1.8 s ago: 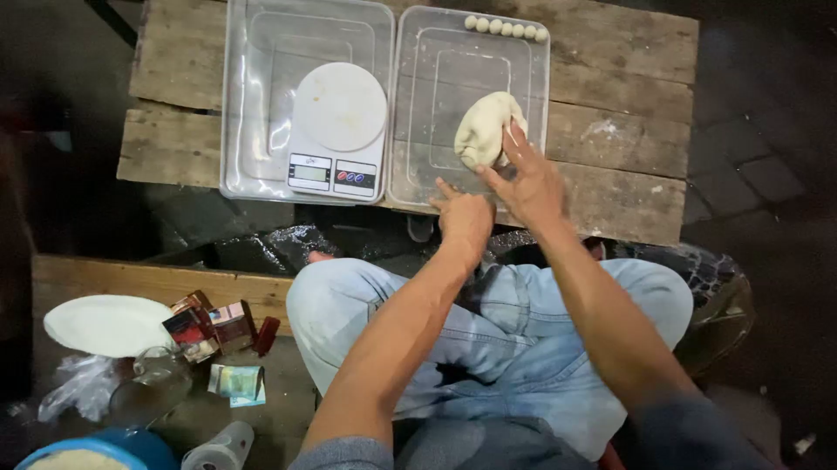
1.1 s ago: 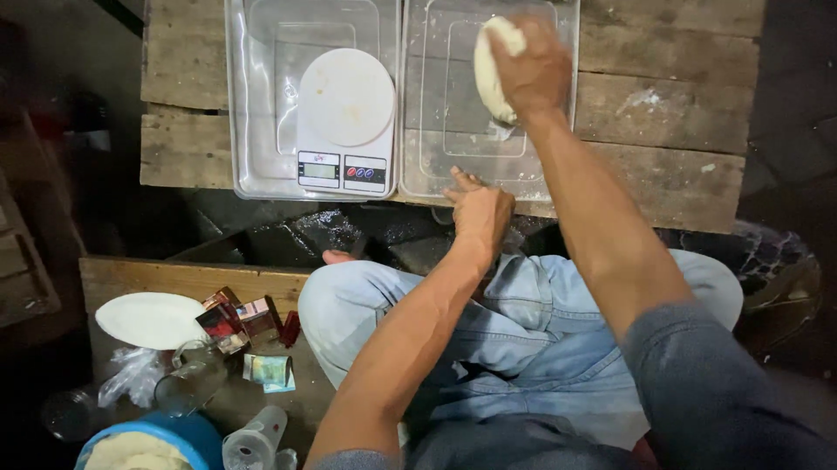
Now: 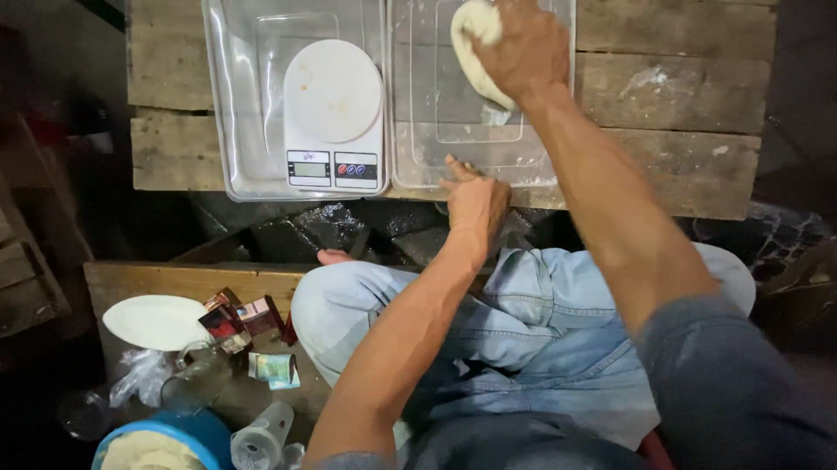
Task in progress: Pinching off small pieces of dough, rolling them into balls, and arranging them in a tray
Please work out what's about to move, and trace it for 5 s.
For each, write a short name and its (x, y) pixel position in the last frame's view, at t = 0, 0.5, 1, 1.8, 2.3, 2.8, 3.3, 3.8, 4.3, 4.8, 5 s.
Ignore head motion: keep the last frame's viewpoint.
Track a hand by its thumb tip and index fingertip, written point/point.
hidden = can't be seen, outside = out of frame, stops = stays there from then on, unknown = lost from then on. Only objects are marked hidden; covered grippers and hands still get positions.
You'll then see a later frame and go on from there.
large lump of dough: (481, 52) (502, 98) (488, 88) (491, 129) (492, 138) (500, 149) (488, 123) (493, 141) (498, 152) (494, 135) (483, 139)
left hand: (492, 185)/(471, 165) (485, 181)/(466, 157) (493, 183)/(476, 161) (473, 175)/(460, 151) (478, 179)/(471, 192) (467, 185)/(448, 164) (448, 174)/(442, 173) (510, 178)/(482, 99) (499, 180)/(485, 99) (527, 156)/(521, 102) (527, 159)/(518, 116)
right hand: (468, 29)/(494, 5) (498, 158)/(506, 94) (464, 60)/(478, 31) (503, 143)/(517, 136) (475, 110)/(500, 95) (475, 179)/(488, 134) (472, 167)/(456, 112) (517, 145)/(525, 128) (524, 154)/(532, 143) (527, 140)/(527, 129) (530, 145)/(525, 133)

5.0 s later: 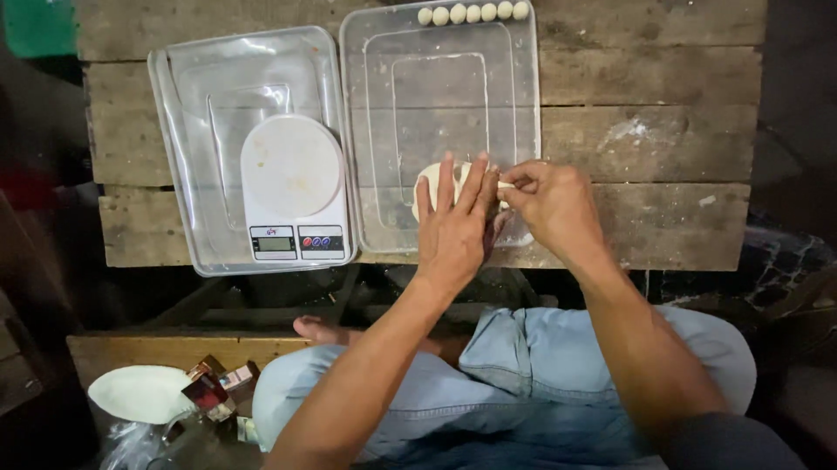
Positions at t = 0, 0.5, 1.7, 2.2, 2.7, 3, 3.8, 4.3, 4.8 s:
large lump of dough: (458, 193) (457, 196) (468, 212) stops
small dough ball: hidden (505, 199) (310, 170) (447, 157) (478, 184) (489, 182) (478, 182) (486, 182) (485, 189)
left hand: (507, 213)/(495, 168) (500, 202)/(498, 173) (301, 170)/(292, 159) (443, 167)/(426, 145) (465, 180)/(464, 175) (479, 188)/(475, 173) (469, 181)/(467, 167) (477, 190)/(475, 181) (472, 185)/(476, 182)
right hand: (509, 198)/(505, 184) (505, 202)/(506, 186) (521, 162)/(510, 150) (471, 199)/(481, 164) (482, 198)/(490, 157) (490, 186)/(498, 169) (488, 193)/(493, 176) (490, 187)/(499, 172) (498, 193)/(504, 175)

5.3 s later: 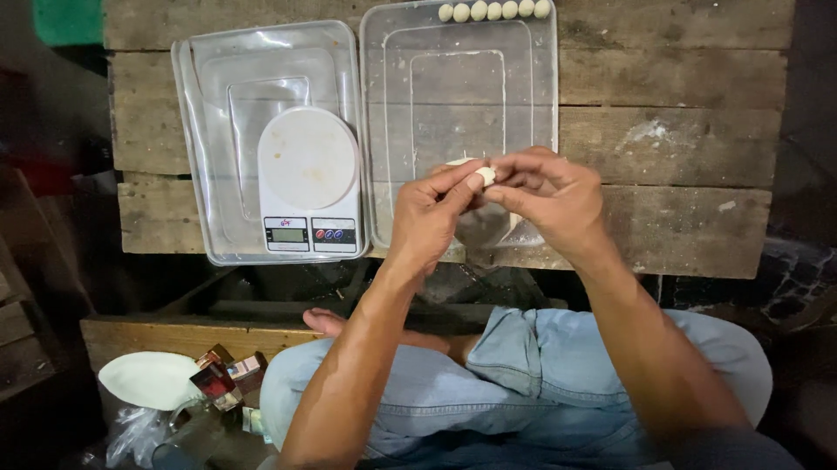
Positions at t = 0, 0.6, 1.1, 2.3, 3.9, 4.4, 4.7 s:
small dough ball: (485, 176) (494, 180) (491, 184) hidden hidden hidden (461, 197)
left hand: (478, 177)/(477, 160) (476, 172)/(487, 179) (477, 178)/(483, 179) (489, 192)/(539, 167) (472, 189)/(517, 156) (490, 215)/(503, 201) (473, 199)/(474, 176)
right hand: (487, 194)/(494, 163) (494, 189)/(502, 171) (498, 190)/(504, 175) (458, 332)/(446, 247) (558, 171)/(530, 153) (440, 284)/(436, 187) (511, 152)/(550, 82)

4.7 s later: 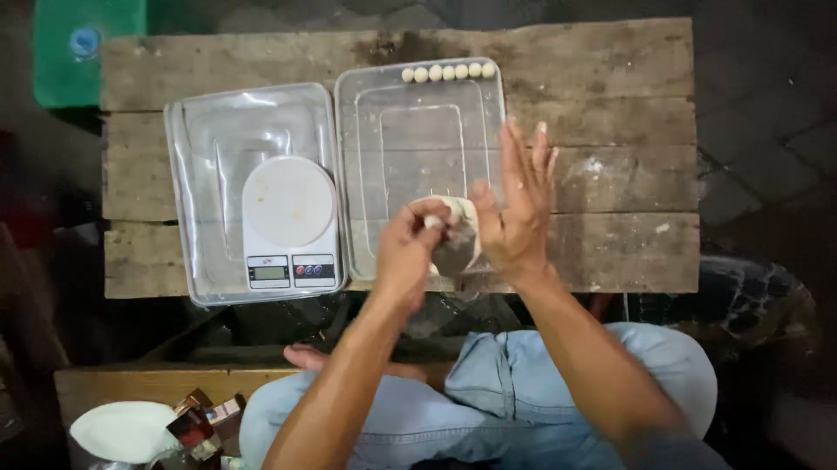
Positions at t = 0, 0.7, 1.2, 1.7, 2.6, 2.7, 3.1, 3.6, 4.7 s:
small dough ball: (433, 223) (408, 71) (401, 74) stops
small dough ball: hidden hidden hidden hidden (487, 202) (472, 193) (390, 170) (317, 193) (434, 202)
left hand: (444, 226)/(445, 205) (404, 79)/(407, 61) (434, 215)/(426, 164) (468, 248)/(461, 194) (486, 245)/(457, 185) (487, 237)/(440, 176) (392, 182)/(393, 172) (309, 193)/(296, 179) (447, 211)/(437, 184)
right hand: (473, 183)/(501, 126) (505, 167)/(518, 131) (476, 234)/(473, 205) (475, 241)/(486, 212) (500, 206)/(500, 187) (498, 192)/(491, 172) (487, 184)/(485, 159) (486, 187)/(489, 168) (451, 214)/(453, 199)

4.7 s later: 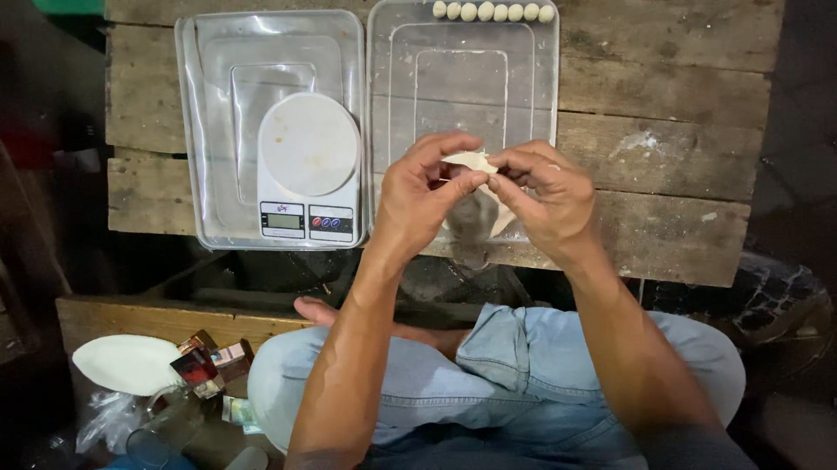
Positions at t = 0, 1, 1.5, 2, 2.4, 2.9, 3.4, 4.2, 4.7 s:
small dough ball: (471, 162) (466, 155) (488, 176) (488, 179) (486, 168) (487, 175) (476, 168) (474, 168) (483, 175)
left hand: (487, 174)/(477, 142) (473, 159)/(464, 142) (478, 162)/(485, 170) (474, 170)/(479, 167) (492, 174)/(488, 167) (473, 164)/(475, 166) (483, 172)/(482, 150) (481, 173)/(473, 154) (477, 169)/(478, 178)
right hand: (488, 177)/(492, 161) (477, 182)/(471, 155) (496, 180)/(504, 163) (494, 190)/(501, 176) (485, 183)/(499, 161) (494, 182)/(495, 170) (482, 182)/(491, 157) (477, 188)/(483, 159) (476, 193)/(491, 170)

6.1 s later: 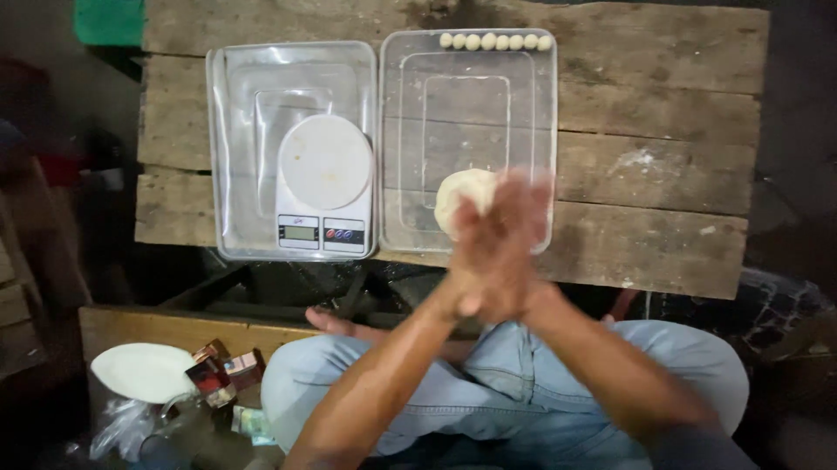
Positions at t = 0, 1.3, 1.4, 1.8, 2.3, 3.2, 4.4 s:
small dough ball: hidden hidden hidden (472, 199) (449, 169) (438, 37) (429, 37)
left hand: (509, 247)/(516, 225) (498, 237)/(511, 187) (489, 210)/(506, 207) (489, 197)/(488, 183) (461, 171)/(449, 151) (429, 44)/(436, 27) (496, 225)/(493, 170)
right hand: (463, 296)/(463, 210) (482, 243)/(501, 160) (491, 209)/(513, 138) (544, 187)/(570, 127) (542, 193)/(547, 173) (536, 185)/(537, 165) (507, 202)/(510, 187)

